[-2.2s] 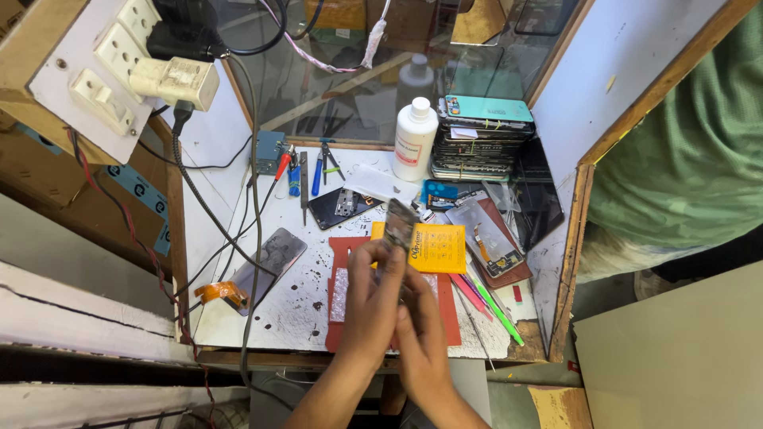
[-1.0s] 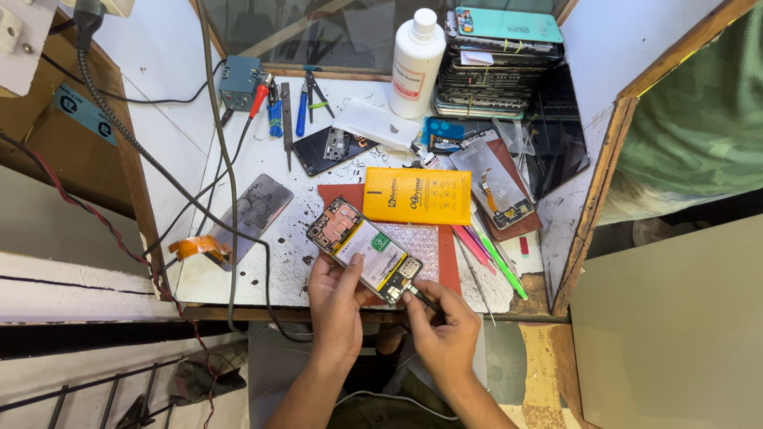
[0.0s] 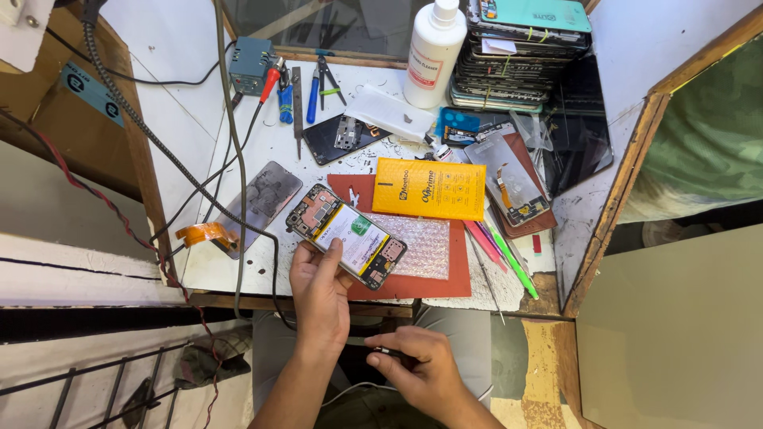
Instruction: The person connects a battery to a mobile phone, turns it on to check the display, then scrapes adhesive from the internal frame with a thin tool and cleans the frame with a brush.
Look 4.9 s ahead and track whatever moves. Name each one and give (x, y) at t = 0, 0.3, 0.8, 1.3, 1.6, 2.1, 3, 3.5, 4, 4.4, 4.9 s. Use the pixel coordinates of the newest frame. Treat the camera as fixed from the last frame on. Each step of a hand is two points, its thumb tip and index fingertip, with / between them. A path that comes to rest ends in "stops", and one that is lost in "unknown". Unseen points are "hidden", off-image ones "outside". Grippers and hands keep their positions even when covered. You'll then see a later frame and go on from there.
opened smartphone frame: (346, 237) (344, 239) (366, 246) (369, 246) (372, 248) (322, 269) (337, 276) (342, 277) (367, 292) (377, 300) (367, 294)
black charging cable: (393, 354) (412, 334) (420, 288) (419, 294) (417, 304) (346, 345) (352, 352) (354, 353) (369, 368) (374, 374) (370, 369)
white and yellow phone battery: (352, 240) (350, 242) (371, 250) (374, 251) (378, 253) hidden hidden hidden hidden hidden hidden
left hand: (332, 243)/(329, 231) (332, 245)/(329, 233) (354, 254)/(353, 239) (363, 257)/(355, 239) (364, 257)/(361, 241) (317, 245)/(346, 259) (335, 247)/(362, 270) (321, 263)/(366, 273) (364, 262)/(393, 290) (375, 270)/(402, 300) (364, 262)/(396, 287)
right hand: (371, 359)/(371, 342) (400, 337)/(393, 317) (418, 293)/(409, 289) (419, 294)/(411, 289) (419, 298)/(412, 293) (436, 298)/(421, 295) (431, 301)/(417, 302) (414, 312)/(416, 277) (386, 319)/(400, 241) (380, 314)/(401, 242) (385, 328)/(396, 289)

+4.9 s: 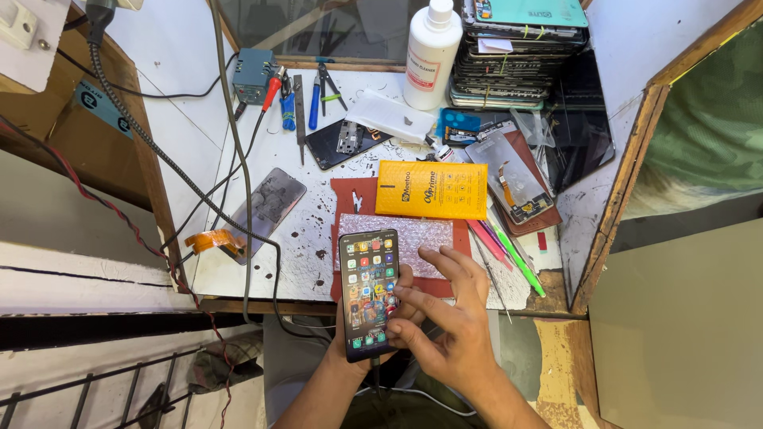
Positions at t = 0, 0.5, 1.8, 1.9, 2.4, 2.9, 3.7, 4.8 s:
opened smartphone frame: (371, 294) (367, 290) (361, 292) (363, 293) (352, 284) (341, 266) (334, 244) (391, 244)
black charging cable: (376, 369) (377, 366) (377, 370) (377, 368) (373, 357) (386, 331) (420, 309) hidden
white and yellow phone battery: hidden hidden hidden hidden hidden hidden (342, 246) (396, 244)
left hand: (368, 263)/(400, 286) (365, 263)/(394, 287) (351, 271)/(409, 258) (335, 284)/(407, 264) (354, 262)/(395, 252) (320, 257)/(354, 246) (326, 252)/(310, 236) (355, 273)/(367, 289)
right hand: (389, 328)/(399, 288) (384, 345)/(393, 301) (376, 354)/(395, 304) (363, 363)/(379, 306) (399, 334)/(412, 301) (407, 339)/(413, 314) (399, 300)/(410, 291) (415, 275)/(418, 239)

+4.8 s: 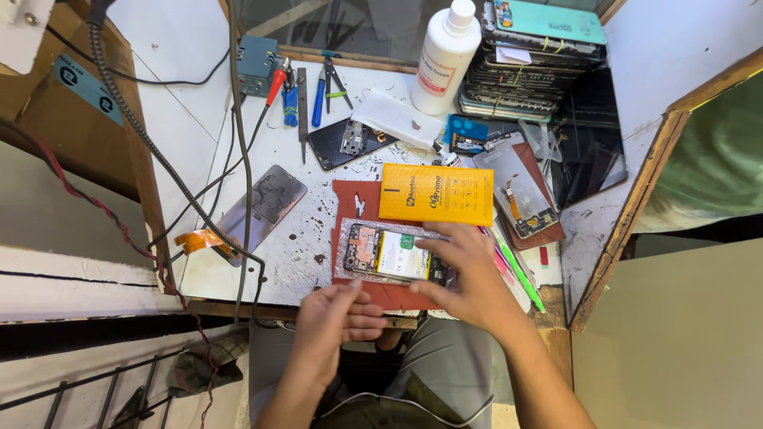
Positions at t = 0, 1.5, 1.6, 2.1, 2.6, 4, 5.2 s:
white and yellow phone battery: (402, 255) (399, 258) (399, 258) (397, 260) (394, 257) (357, 147) (357, 147)
left hand: (355, 281)/(366, 298) (378, 241)/(375, 236) (378, 241)/(376, 237) (378, 240)/(375, 235) (370, 251)/(367, 233) (369, 264)/(370, 262) (367, 267)/(362, 263)
right hand: (419, 288)/(425, 250) (407, 257)/(410, 240) (407, 255)/(410, 240) (405, 247)/(409, 238) (406, 241)/(409, 235) (422, 294)/(433, 232) (426, 295)/(437, 224)

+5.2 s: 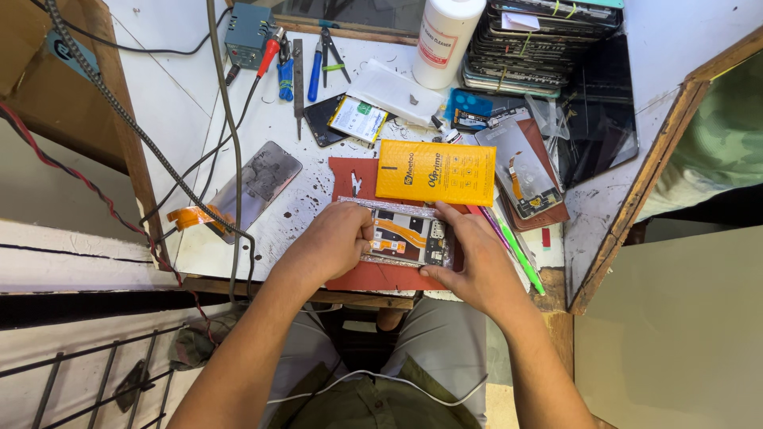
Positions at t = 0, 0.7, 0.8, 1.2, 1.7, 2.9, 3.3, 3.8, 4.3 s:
opened smartphone frame: (399, 236) (400, 237) (401, 236) (401, 237) (392, 230) (321, 177) (309, 178) (315, 184) (316, 183)
phone display panel with orange flex cable: hidden hidden hidden hidden hidden (385, 231) (404, 225) (425, 168) (420, 164)
left hand: (366, 247)/(361, 242) (378, 243)/(374, 231) (383, 244)/(380, 229) (379, 277)/(392, 199) (371, 263)/(375, 173) (329, 223)/(265, 152) (324, 217)/(250, 159) (329, 223)/(260, 160) (331, 221)/(263, 161)
right hand: (425, 276)/(438, 203) (429, 274)/(447, 194) (429, 273)/(447, 194) (429, 272)/(450, 189) (422, 277)/(464, 181) (402, 271)/(406, 210) (424, 259)/(425, 203) (440, 211)/(443, 142) (442, 198)/(438, 146)

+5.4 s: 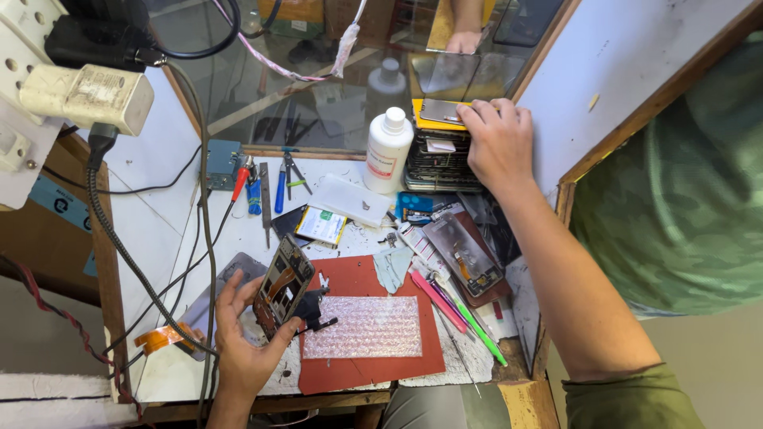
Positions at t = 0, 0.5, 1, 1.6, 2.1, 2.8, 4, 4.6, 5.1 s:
opened smartphone frame: (283, 286) (286, 275) (331, 297) (344, 302) (351, 302) (353, 300) (310, 291) (288, 301) (277, 315)
phone display panel with orange flex cable: (446, 112) (451, 129) stops
flat yellow box: (451, 118) (455, 132) stops
black adhesive sheet: (310, 310) (306, 323) (334, 353) (350, 326) (354, 327) (354, 330) (375, 389) (487, 269) (475, 282)
left hand: (297, 320)/(237, 273) (297, 314)/(248, 263) (325, 320)/(314, 278) (332, 321)/(333, 290) (334, 319)/(333, 288) (328, 315)/(340, 288) (272, 304)/(324, 290) (251, 314)/(304, 298) (240, 326)/(289, 310)
right hand: (476, 130)/(462, 108) (435, 192)/(442, 151) (324, 397)/(333, 340) (341, 374)/(346, 364) (342, 370)/(348, 363) (341, 370)/(347, 363) (385, 388)/(391, 386) (470, 269)/(480, 239) (491, 271)/(485, 262)

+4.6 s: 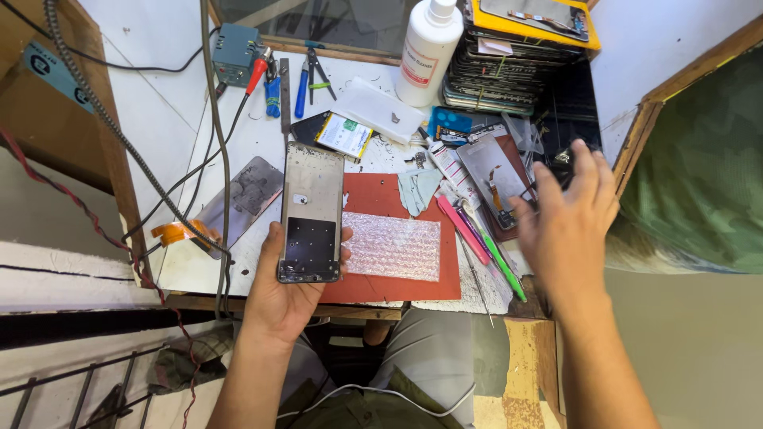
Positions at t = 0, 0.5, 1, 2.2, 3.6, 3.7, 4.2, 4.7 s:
opened smartphone frame: (311, 213) (298, 227) (393, 293) (387, 252) (382, 252) (382, 255) (379, 255) (378, 261)
black adhesive sheet: (539, 203) (519, 216) (497, 243) stops
pink utility knife: (463, 229) (463, 229) (463, 229) (456, 222) (475, 246) (471, 247) (433, 273) (459, 252)
left hand: (271, 223)/(327, 213) (259, 234)/(310, 224) (364, 266)/(398, 283) (323, 265)/(317, 267) (358, 290)/(335, 210) (358, 288)/(336, 210) (377, 290)/(373, 284) (357, 265)/(332, 244)
right hand: (516, 202)/(538, 167) (538, 206)/(535, 196) (418, 303)/(391, 254) (474, 251)/(481, 244) (454, 252)/(459, 238) (453, 254)/(457, 241) (422, 291)/(427, 273) (443, 254)/(446, 245)

